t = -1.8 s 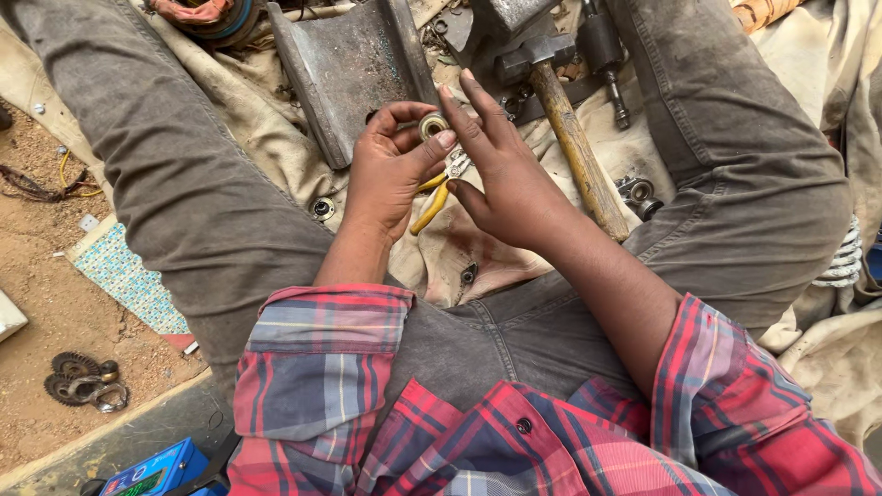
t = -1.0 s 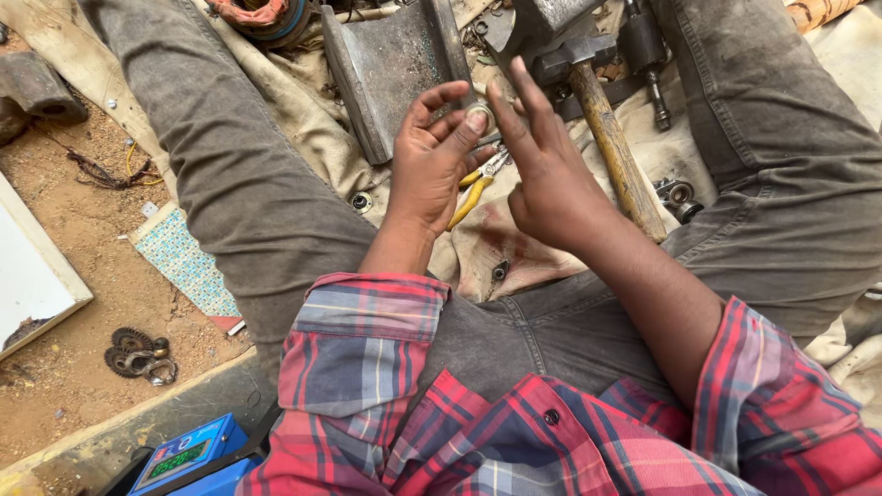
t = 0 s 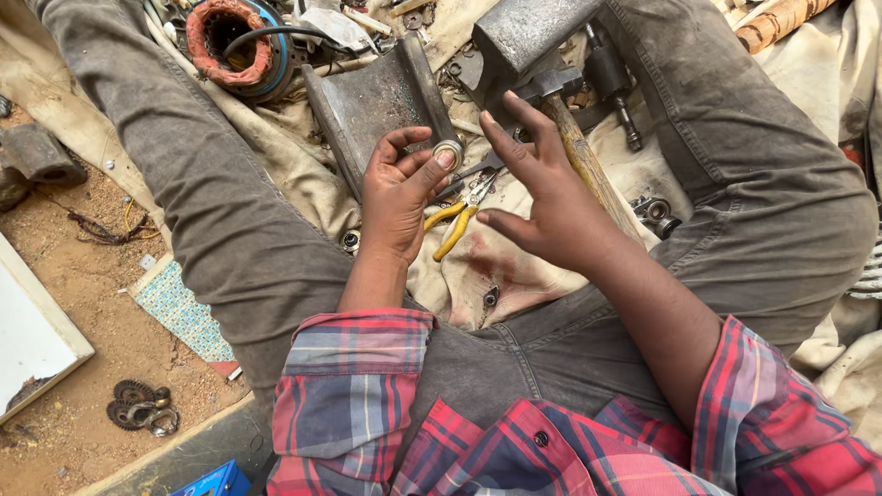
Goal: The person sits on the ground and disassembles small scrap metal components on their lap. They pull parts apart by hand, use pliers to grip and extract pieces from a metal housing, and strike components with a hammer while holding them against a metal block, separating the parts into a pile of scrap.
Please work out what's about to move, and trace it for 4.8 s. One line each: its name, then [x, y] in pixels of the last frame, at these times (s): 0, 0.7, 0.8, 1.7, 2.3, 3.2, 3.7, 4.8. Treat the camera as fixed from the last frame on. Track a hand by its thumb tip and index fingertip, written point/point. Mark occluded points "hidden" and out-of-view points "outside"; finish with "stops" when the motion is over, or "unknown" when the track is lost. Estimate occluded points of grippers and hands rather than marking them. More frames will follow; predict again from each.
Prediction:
small round metal bearing: [448, 154] [483, 178] [515, 176] [636, 128] [689, 169] hidden hidden hidden
left hand: [446, 161]/[423, 135] [477, 177]/[458, 141] [497, 185]/[482, 148] [508, 164]/[507, 154] [502, 174]/[500, 168] [535, 221]/[531, 197] [524, 217]/[513, 202] [363, 196]/[413, 178]
right hand: [483, 216]/[486, 127] [484, 216]/[474, 160] [509, 198]/[503, 162] [619, 141]/[597, 128] [692, 183]/[681, 166] [605, 169]/[612, 149] unknown

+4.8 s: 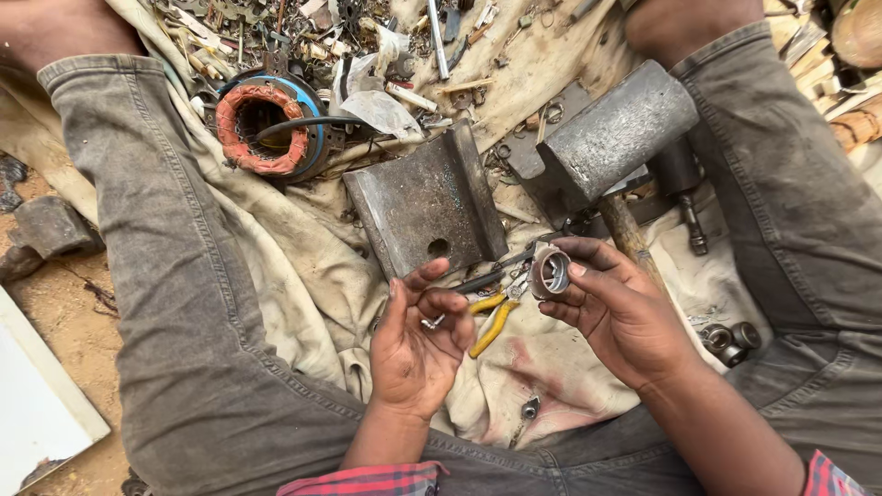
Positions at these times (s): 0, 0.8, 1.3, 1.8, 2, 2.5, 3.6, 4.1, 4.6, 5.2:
reddish metal sleeve ring: [550, 273] [491, 352] [536, 316] [525, 297] [498, 294] [467, 294] [458, 263] hidden hidden outside
flat grey metal scrap: hidden hidden hidden [522, 141] [603, 294] hidden hidden hidden hidden hidden
left hand: [392, 278]/[448, 262] [448, 275]/[510, 291] [502, 261]/[534, 270] [507, 247]/[520, 258] [483, 248]/[502, 255] [456, 244]/[480, 248] [407, 214]/[455, 222] outside outside outside
right hand: [578, 265]/[559, 244] [537, 224]/[534, 199] [474, 100]/[486, 77] [521, 140]/[540, 120] [592, 283]/[595, 245] [690, 214]/[738, 198] [600, 222]/[611, 177] [560, 228]/[560, 184] [557, 184]/[559, 151] [561, 198]/[565, 168]

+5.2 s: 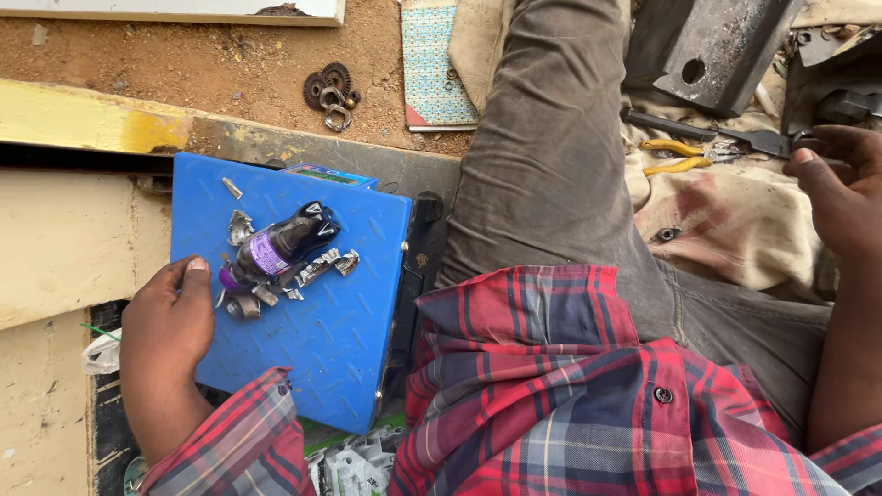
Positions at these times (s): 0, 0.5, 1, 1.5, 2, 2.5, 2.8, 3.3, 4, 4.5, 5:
yellow-handled pliers: [689, 156] [689, 156] [689, 156] [689, 156] [689, 156] [689, 156] [689, 156] [667, 225] [873, 155] [874, 166] [874, 166]
dark steel punch: [670, 125] [670, 125] [670, 125] [670, 125] [670, 125] [670, 125] [670, 125] [670, 125] [670, 125] [670, 125] [690, 157]
small curved metal fragment: hidden hidden hidden hidden hidden [786, 179] [675, 143] hidden hidden hidden hidden
small reddish metal fragment: hidden hidden hidden hidden hidden hidden hidden hidden [736, 176] [723, 191] [712, 204]
left hand: [200, 261]/[193, 264] [366, 192]/[341, 154] [613, 212]/[585, 135] [685, 81]/[677, 77] outside [742, 101]/[748, 136] [715, 79]/[715, 126] [743, 92]/[733, 119] [674, 225]/[661, 208] [660, 217]/[658, 205] [635, 169]/[656, 162]
right hand: [798, 149]/[819, 130] [782, 175]/[834, 132] [794, 170]/[867, 126] [743, 189]/[781, 151] [651, 283]/[645, 273] [765, 193]/[792, 190] [789, 179]/[797, 169] [670, 246]/[679, 214] [786, 191]/[795, 172] [699, 211]/[707, 194] [698, 214]/[706, 203]

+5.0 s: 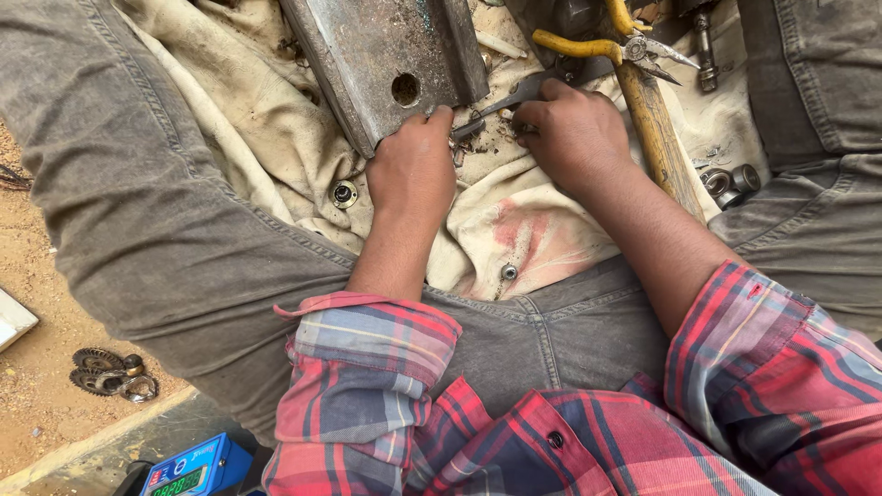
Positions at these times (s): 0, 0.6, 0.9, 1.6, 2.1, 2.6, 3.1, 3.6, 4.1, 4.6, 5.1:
dark steel punch: [463, 131] [460, 133] [457, 133] [440, 75] [498, 52] stops
small curved metal fragment: hidden hidden hidden hidden [451, 158] [456, 161] [380, 131] [398, 120] [400, 119] [455, 138] [457, 125]
small reddish metal fragment: [525, 128] [539, 79] [527, 111] hidden hidden [486, 121] [358, 113] [380, 96] [383, 95] [445, 114] [446, 104]
left hand: [433, 153]/[447, 128] [439, 155]/[434, 130] [424, 148]/[427, 136] [449, 77]/[430, 81] [449, 64]/[505, 93] [452, 65]/[504, 107] [282, 42]/[377, 32] [333, 30]/[397, 21] [354, 25]/[416, 18] [398, 30]/[506, 54] [393, 18]/[501, 28]
right hand: [522, 140]/[522, 124] [551, 67]/[543, 55] [515, 114]/[509, 90] [540, 98]/[539, 71] [513, 135]/[522, 111] [498, 181]/[491, 133] [519, 101]/[531, 84] [476, 159]/[459, 142] [491, 125]/[500, 105] [509, 118]/[514, 107] [491, 114]/[494, 94]

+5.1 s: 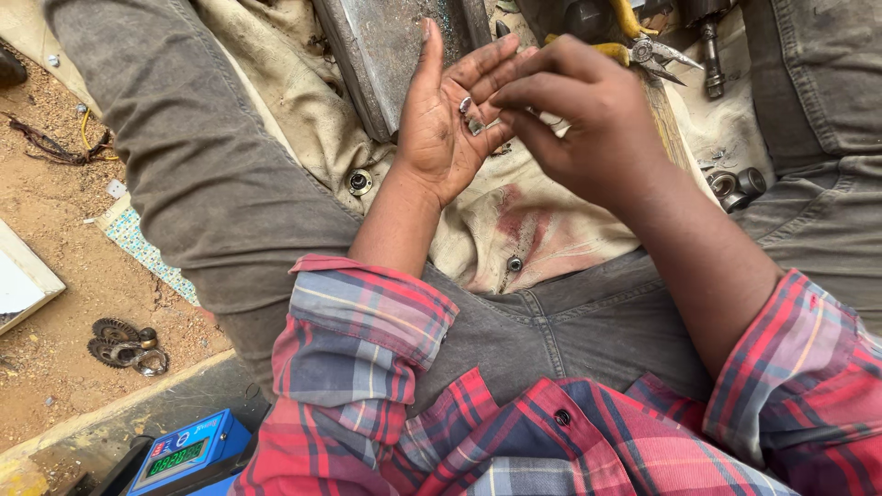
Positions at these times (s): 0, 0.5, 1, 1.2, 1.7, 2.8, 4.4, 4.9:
yellow-handled pliers: [631, 51] [631, 51] [631, 51] [631, 51] [631, 51] [624, 31] hidden hidden
left hand: [420, 23]/[519, 37] [457, 42]/[533, 63] [486, 95]/[496, 135] [461, 110]/[474, 147] outside [465, 93]/[416, 23] [367, 82]/[324, 50] [368, 106]/[315, 61]
right hand: [507, 111]/[510, 91] [502, 136]/[497, 110] [538, 194]/[530, 171] [547, 155]/[541, 118] [542, 108]/[550, 21] [613, 59]/outside [673, 39]/outside unknown

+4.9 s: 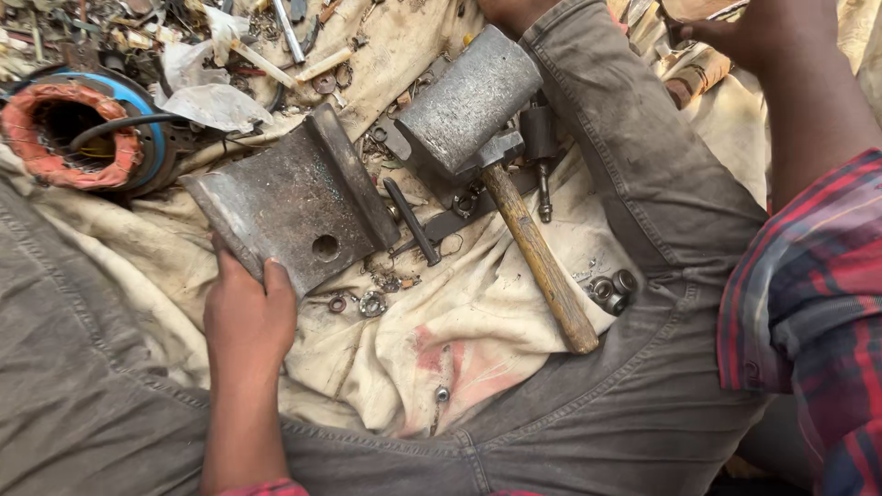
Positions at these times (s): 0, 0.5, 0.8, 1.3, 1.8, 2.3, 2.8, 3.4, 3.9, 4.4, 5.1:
steel channel block with a hole: [294, 201] [283, 214] [289, 199] [257, 213] [269, 204] [269, 201] [267, 214] [282, 216] [221, 241] stops
green finned metal housing: hidden hidden [614, 66] [339, 146] [380, 163] [371, 194] [388, 193] [456, 159] [431, 190] [409, 208] [392, 206]
left hand: [272, 263]/[213, 229] [280, 286]/[243, 268] [319, 243]/[219, 227] [252, 184]/[195, 150] [333, 182]/[197, 156] [306, 180]/[195, 152] [280, 180]/[196, 149] [284, 178]/[193, 150] [290, 196]/[185, 155] [377, 257]/[362, 222] [351, 250]/[356, 241]

